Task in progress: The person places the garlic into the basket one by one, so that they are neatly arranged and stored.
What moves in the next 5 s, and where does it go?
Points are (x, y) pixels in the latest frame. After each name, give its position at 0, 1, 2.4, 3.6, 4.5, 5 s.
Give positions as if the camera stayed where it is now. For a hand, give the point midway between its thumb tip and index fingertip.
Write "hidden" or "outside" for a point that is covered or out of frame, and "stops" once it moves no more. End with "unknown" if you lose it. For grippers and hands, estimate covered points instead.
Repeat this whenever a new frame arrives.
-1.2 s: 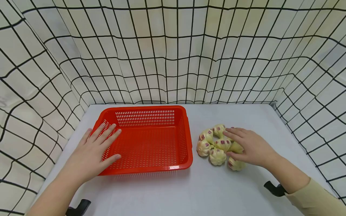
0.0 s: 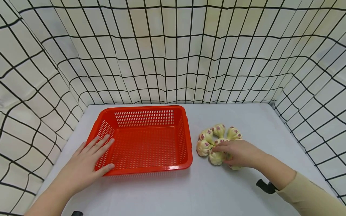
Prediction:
garlic bulb: (216, 157) (216, 160) (215, 158) (201, 128) (170, 125) (167, 137)
right hand: (211, 156) (209, 160) (209, 157) (193, 129) (161, 127) (160, 139)

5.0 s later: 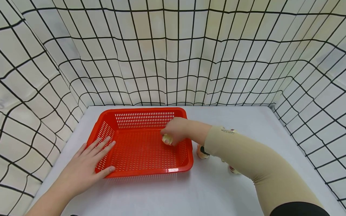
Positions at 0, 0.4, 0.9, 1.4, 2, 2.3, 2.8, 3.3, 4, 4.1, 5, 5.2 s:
garlic bulb: (168, 139) (167, 141) (165, 148) (165, 148) (164, 149) (164, 149) (168, 141) (171, 134) (171, 130) stops
right hand: (161, 141) (159, 143) (161, 140) (159, 145) (158, 151) (157, 147) (161, 135) (165, 127) (166, 124) (166, 123) (164, 125) (163, 124)

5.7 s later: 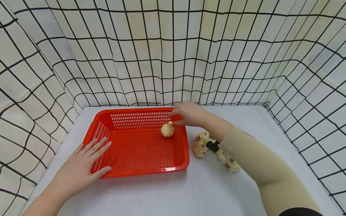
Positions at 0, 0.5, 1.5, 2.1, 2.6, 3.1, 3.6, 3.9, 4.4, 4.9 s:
right hand: (165, 121) (182, 128) (194, 145) (193, 148) (193, 152) stops

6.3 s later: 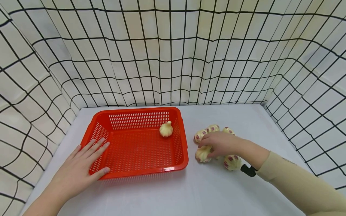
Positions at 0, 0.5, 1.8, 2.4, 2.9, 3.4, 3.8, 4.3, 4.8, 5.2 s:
garlic bulb: (203, 155) (203, 155) (201, 149) (199, 134) (185, 127) (171, 132) (169, 140) (168, 144) stops
right hand: (196, 153) (199, 152) (195, 145) (195, 130) (180, 124) (165, 128) (162, 136) (160, 140) (159, 140) (158, 136)

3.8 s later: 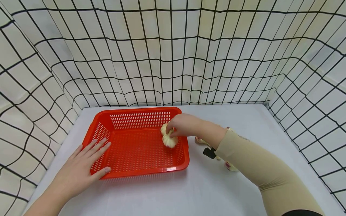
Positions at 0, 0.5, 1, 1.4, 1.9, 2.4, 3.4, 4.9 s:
right hand: (163, 136) (161, 140) (160, 140) (159, 136) (163, 132) (179, 134) (218, 155) (223, 162)

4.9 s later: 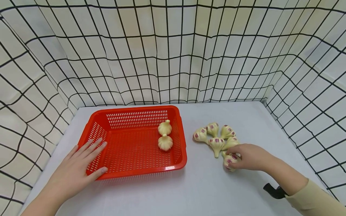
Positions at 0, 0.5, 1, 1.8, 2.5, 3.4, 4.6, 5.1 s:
garlic bulb: (231, 162) (229, 160) (220, 158) (203, 156) (203, 156) (202, 152) (171, 140) (166, 151)
right hand: (220, 160) (219, 159) (208, 155) (193, 156) (195, 153) (196, 147) (167, 133) (160, 145)

